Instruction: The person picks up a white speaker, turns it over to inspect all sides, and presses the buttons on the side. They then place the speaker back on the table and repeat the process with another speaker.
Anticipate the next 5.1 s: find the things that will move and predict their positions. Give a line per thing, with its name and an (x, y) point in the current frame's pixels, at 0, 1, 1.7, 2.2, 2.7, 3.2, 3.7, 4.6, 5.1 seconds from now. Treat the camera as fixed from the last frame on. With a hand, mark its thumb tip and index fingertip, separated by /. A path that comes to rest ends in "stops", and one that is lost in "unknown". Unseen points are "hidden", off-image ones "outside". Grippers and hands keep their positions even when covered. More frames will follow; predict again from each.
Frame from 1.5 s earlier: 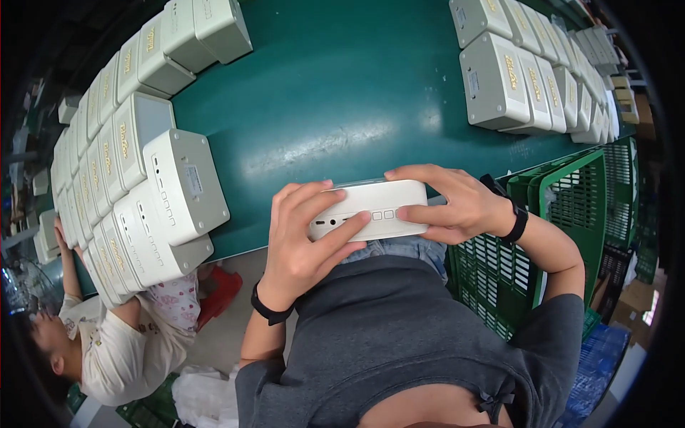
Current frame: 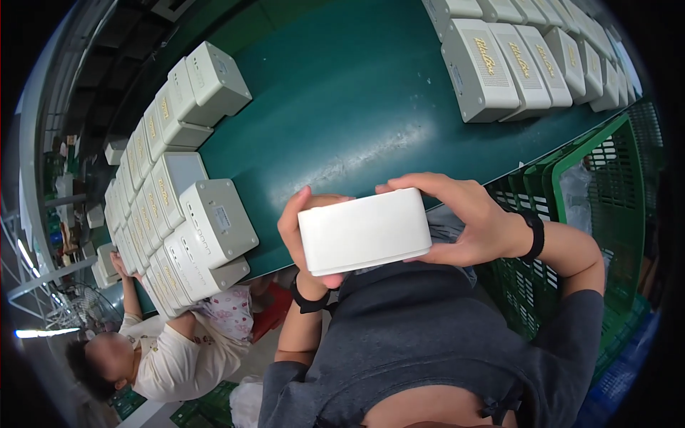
white speaker with light panel: (364, 230) (367, 210) (387, 202) (406, 228) (301, 184) (400, 137) (363, 164) (362, 177) (363, 175)
left hand: (341, 288)/(311, 189) (290, 186)/(327, 163) (305, 195)/(317, 160) (391, 253)/(340, 180) (291, 233)/(246, 181) (371, 172)/(341, 123) (326, 168)/(365, 130) (299, 172)/(343, 148) (299, 172)/(346, 147)
right hand: (413, 259)/(389, 181) (417, 269)/(390, 151) (423, 152)/(390, 165) (426, 155)/(398, 190) (436, 183)/(414, 158) (445, 213)/(448, 133) (427, 215)/(413, 144) (416, 254)/(400, 160) (419, 252)/(399, 179)

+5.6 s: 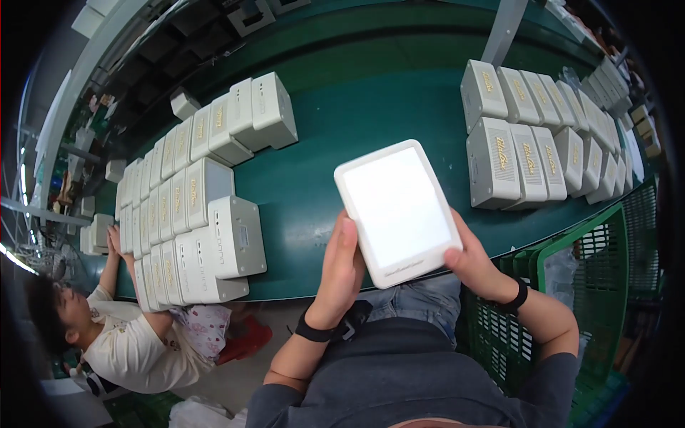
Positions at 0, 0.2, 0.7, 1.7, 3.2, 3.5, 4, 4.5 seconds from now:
white speaker with light panel: (397, 213) (402, 204) (406, 202) (440, 88) (428, 89) stops
left hand: (348, 218)/(362, 199) (399, 250)/(372, 192) (332, 261)/(340, 242) (319, 236)/(334, 227) (311, 237)/(333, 225) stops
right hand: (445, 252)/(428, 203) (466, 213)/(419, 203) (450, 226)/(451, 176) (459, 93)/(473, 67) (443, 286)/(427, 268) (445, 286)/(429, 267) (443, 280)/(433, 268) (446, 280)/(435, 268)

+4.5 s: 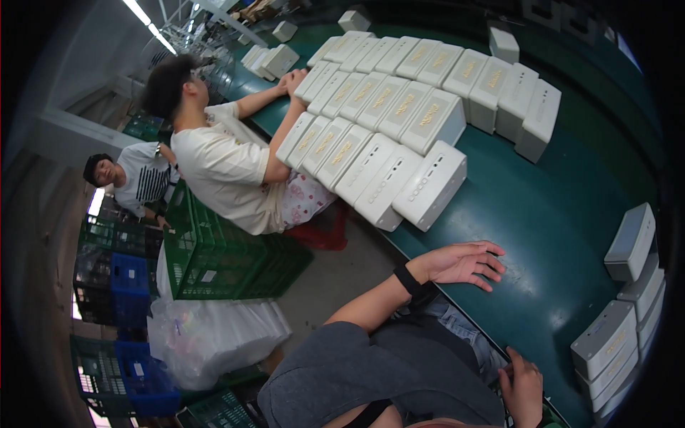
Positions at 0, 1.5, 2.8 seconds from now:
white speaker with light panel: (431, 185) (431, 185) (464, 139)
left hand: (485, 246)/(504, 254) (478, 262)/(488, 252) (459, 177)/(459, 138)

